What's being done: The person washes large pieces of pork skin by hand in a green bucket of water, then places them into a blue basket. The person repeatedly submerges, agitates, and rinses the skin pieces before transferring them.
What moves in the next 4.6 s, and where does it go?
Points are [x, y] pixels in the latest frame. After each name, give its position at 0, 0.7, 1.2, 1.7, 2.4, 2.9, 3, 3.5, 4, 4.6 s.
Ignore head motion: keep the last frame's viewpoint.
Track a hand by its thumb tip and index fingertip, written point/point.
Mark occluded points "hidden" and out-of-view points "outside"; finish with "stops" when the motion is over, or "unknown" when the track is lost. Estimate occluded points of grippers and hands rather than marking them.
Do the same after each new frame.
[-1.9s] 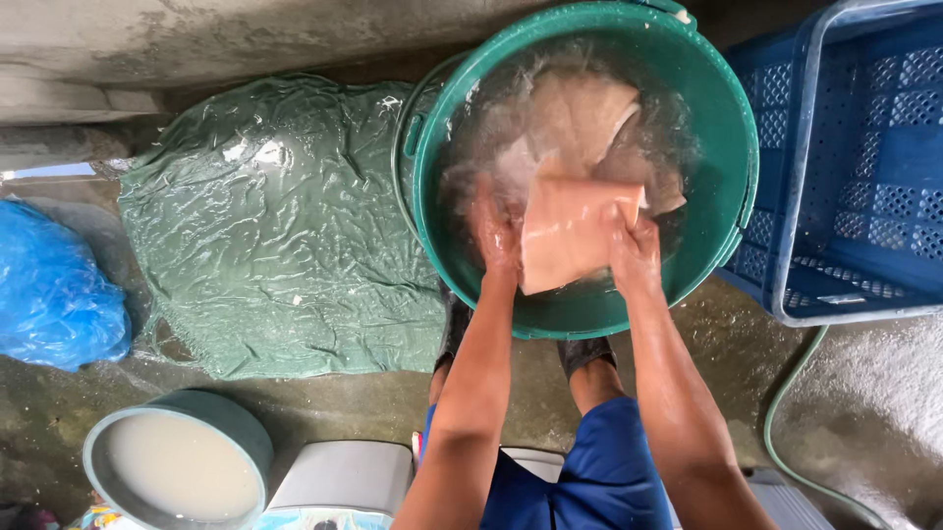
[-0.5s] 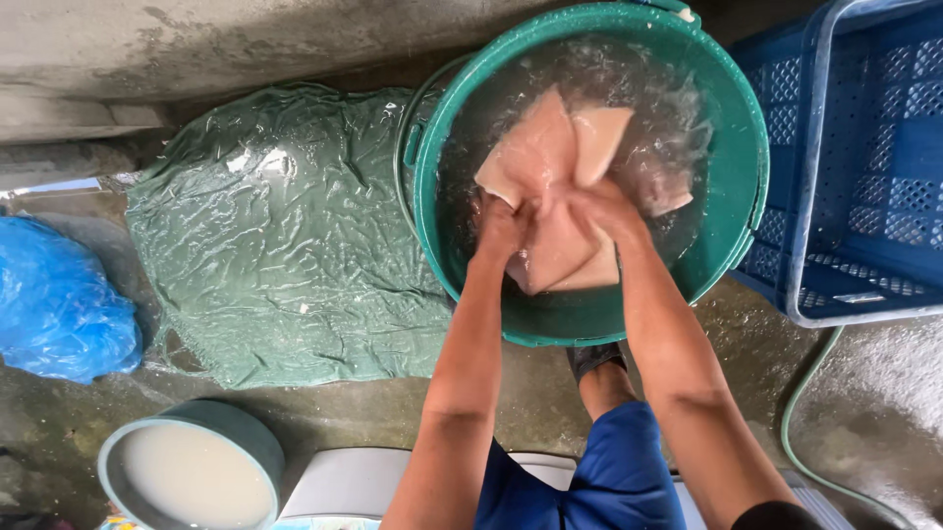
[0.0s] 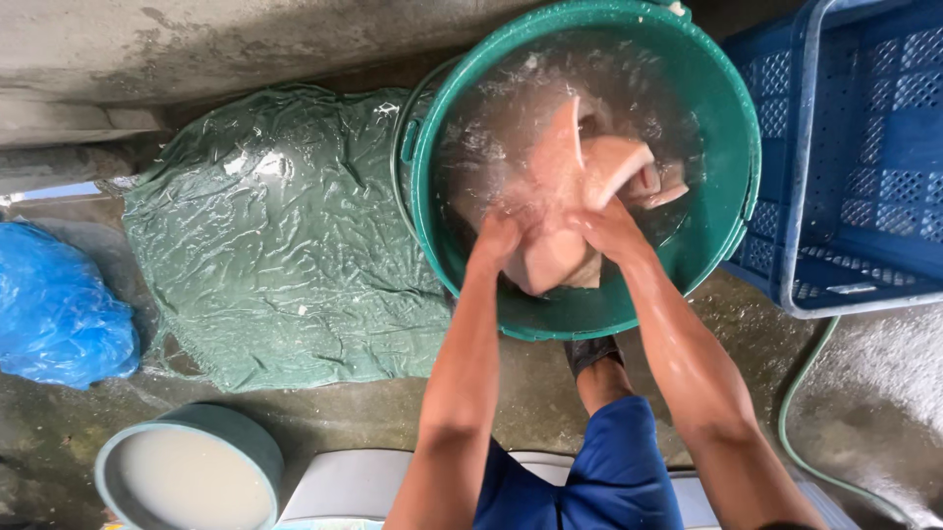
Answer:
bunch of pinkish pork skin sheets: [567, 191] [549, 182] [565, 178] [633, 187] [555, 170] [744, 174] [775, 139] [616, 222] [692, 243] [684, 234]
left hand: [537, 208]/[537, 196] [534, 172]/[497, 156] [529, 199]/[531, 185] [575, 194]/[581, 176] [523, 172]/[515, 151] [602, 224]/[606, 168] [598, 232]/[605, 184] [632, 215]/[619, 188] [663, 277]/[632, 205] [658, 252]/[637, 203]
right hand: [572, 217]/[568, 196] [561, 187]/[570, 168] [591, 195]/[592, 162] [630, 222]/[647, 187] [576, 180]/[577, 161] [788, 239]/[812, 162] [842, 208]/[851, 130] [715, 239]/[676, 185] [739, 280]/[772, 245] [747, 253]/[761, 231]

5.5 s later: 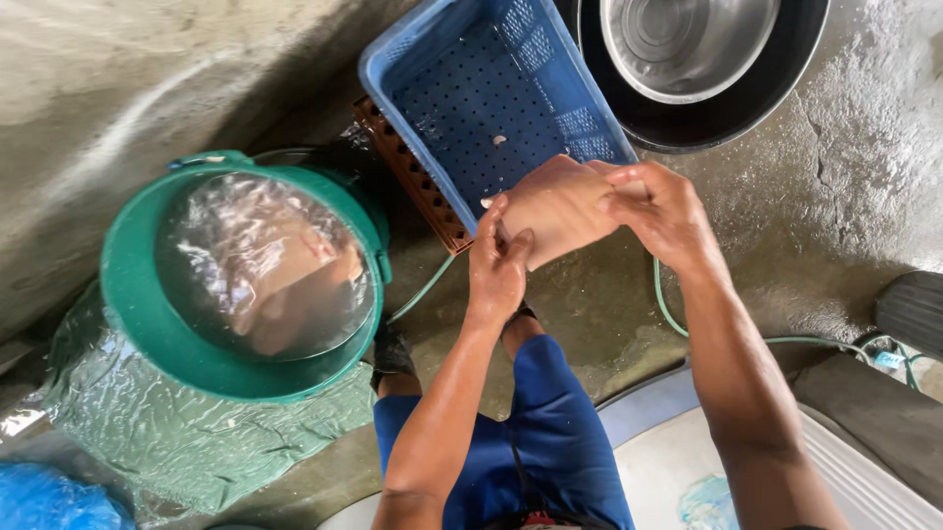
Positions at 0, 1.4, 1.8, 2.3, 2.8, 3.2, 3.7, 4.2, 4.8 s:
bunch of pinkish pork skin sheets: [560, 208] [529, 77] [537, 93] stops
bunch of pork skin sheets with a long red stamp: hidden hidden hidden [345, 263] [384, 267] [410, 260] [417, 267] stops
left hand: [525, 234]/[503, 201] [568, 127]/[562, 92] [506, 123]/[489, 79] [371, 272]/[342, 254] [408, 314]/[356, 272] [390, 276]/[393, 261] [426, 310]/[426, 306] [412, 302]/[413, 296] [418, 294]/[424, 295]
right hand: [606, 201]/[610, 182] [579, 118]/[584, 92] [520, 117]/[516, 97] [389, 259]/[386, 218] [398, 282]/[404, 265] [403, 225]/[415, 220] [367, 241]/[371, 228] [379, 227]/[383, 215] [376, 216]/[379, 207]

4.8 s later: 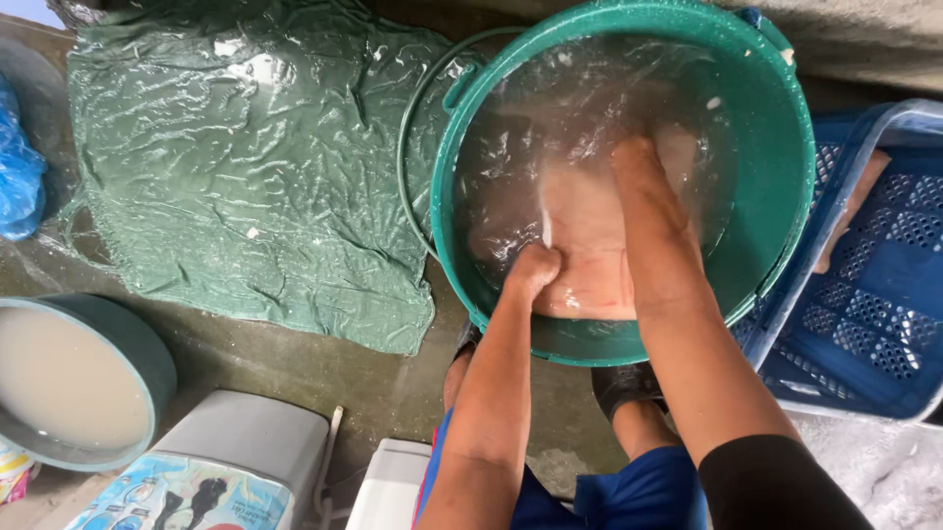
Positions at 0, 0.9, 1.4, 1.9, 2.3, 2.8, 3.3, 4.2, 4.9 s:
bunch of pork skin sheets with a long red stamp: [597, 228] [623, 191] [605, 204] [610, 224] [590, 204] [615, 237] [612, 209] [764, 288] [874, 387]
left hand: [559, 249]/[553, 252] [555, 217]/[568, 225] [566, 208]/[561, 216] [538, 201]/[556, 212] [571, 238]/[556, 236] [572, 237]/[568, 250] [600, 236]/[585, 233] [733, 347]/[716, 342] [871, 493]/[855, 458]
right hand: [603, 145]/[609, 139] [660, 235]/[656, 206] [640, 163]/[664, 139] [634, 272]/[630, 244] [581, 223]/[620, 195] [677, 244]/[667, 213] [636, 228]/[638, 206] [841, 313]/[806, 301] outside/[923, 425]

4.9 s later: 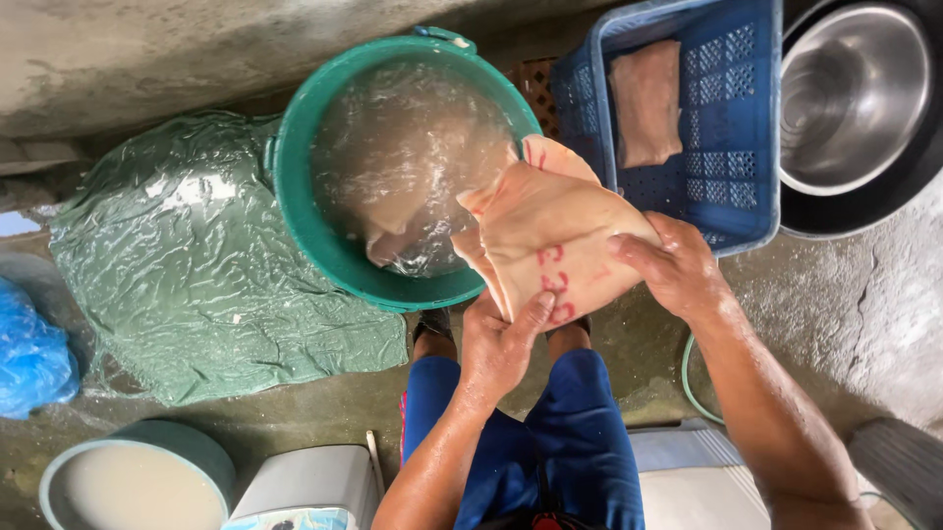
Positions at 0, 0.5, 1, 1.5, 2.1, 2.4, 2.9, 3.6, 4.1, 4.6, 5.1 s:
bunch of pork skin sheets with a long red stamp: [548, 236] [781, 231] [797, 198] [752, 177] [673, 175] [590, 167] stops
bunch of yellowish pork skin sheets stamped 22: hidden hidden hidden hidden hidden hidden [433, 225] [439, 209] [437, 237] [435, 231] [433, 255]
left hand: [547, 297]/[550, 283] [695, 301]/[693, 291] [725, 248]/[720, 242] [696, 203]/[679, 215] [668, 254]/[652, 225] [678, 230]/[678, 195] [510, 239]/[500, 208] [424, 238]/[416, 249] [411, 234]/[415, 234] [433, 247]/[427, 242] [411, 246]/[417, 243]
right hand: [615, 245]/[618, 248] [767, 281]/[759, 267] [769, 241]/[770, 247] [742, 196]/[743, 204] [667, 228]/[667, 223] [681, 216]/[676, 211] [522, 223]/[519, 206] [465, 206]/[464, 197] [480, 222]/[473, 210] [458, 244]/[453, 221] [482, 288]/[460, 269]

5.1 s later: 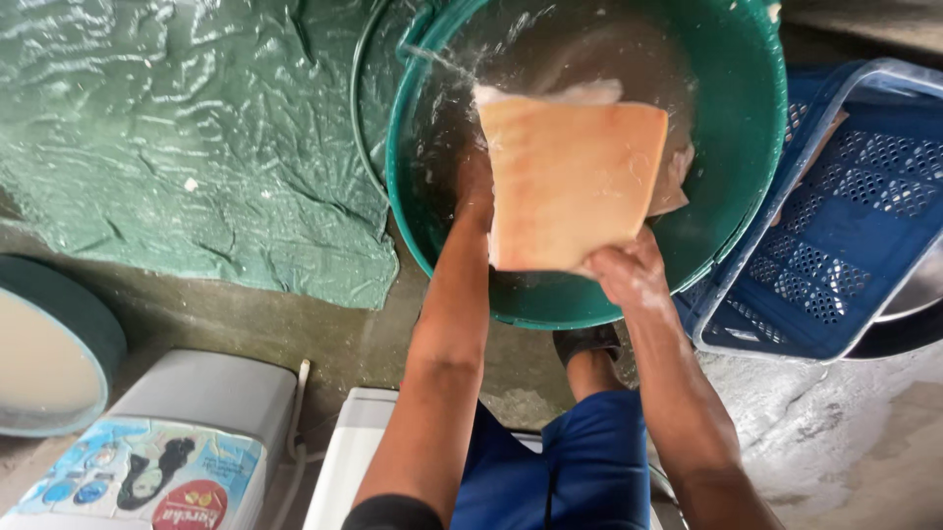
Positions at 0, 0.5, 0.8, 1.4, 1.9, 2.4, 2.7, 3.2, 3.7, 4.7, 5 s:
bunch of yellowish pork skin sheets stamped 22: [570, 180] [543, 120] [559, 121] [571, 134] [581, 140] [576, 157] [582, 124] [569, 164] [588, 148] [570, 144] [599, 135]
left hand: [498, 132]/[498, 130] [527, 174]/[520, 167] [524, 180]/[525, 183] [525, 173]/[510, 181] [551, 184]/[545, 178] [547, 220]/[549, 231] [533, 169]/[564, 183] [533, 179]/[521, 179] [517, 133]/[528, 134] [522, 138]/[550, 141] [539, 122]/[576, 136]
right hand: [599, 254]/[586, 215] [624, 162]/[663, 130] [601, 171]/[618, 153] [624, 342]/[590, 312] [564, 170]/[558, 160] [675, 312]/[653, 317] [585, 115]/[644, 37] [581, 163]/[595, 162] [616, 149]/[631, 133] [604, 150]/[613, 131] [635, 162]/[650, 147]

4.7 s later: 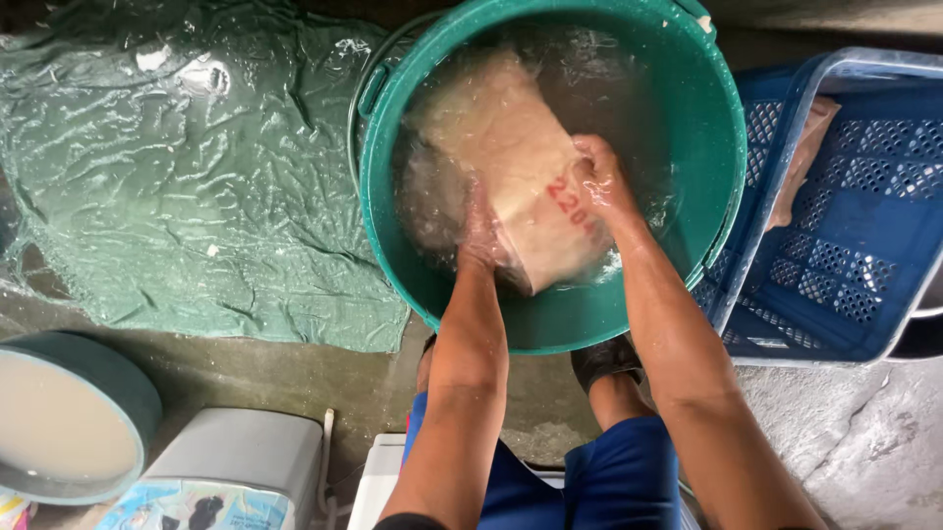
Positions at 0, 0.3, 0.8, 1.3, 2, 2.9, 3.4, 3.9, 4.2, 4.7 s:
bunch of yellowish pork skin sheets stamped 22: [513, 169] [528, 155] [568, 171] [523, 148] [585, 230] [913, 382] [837, 293] [836, 172] [727, 161] [717, 163]
left hand: [480, 175]/[514, 170] [487, 158]/[532, 160] [524, 183]/[539, 189] [485, 174]/[477, 170] [563, 282]/[530, 234] [849, 437]/[826, 356] [791, 309]/[768, 274] [779, 219]/[765, 191] [682, 236]/[687, 204] [692, 231]/[699, 213]
right hand: [553, 167]/[561, 147] [581, 170]/[593, 153] [609, 194]/[605, 199] [555, 173]/[553, 192] [638, 256]/[625, 250] outside/[929, 410] [877, 309]/[864, 320] [859, 219]/[852, 224] [738, 227]/[757, 222] [710, 227]/[714, 214]

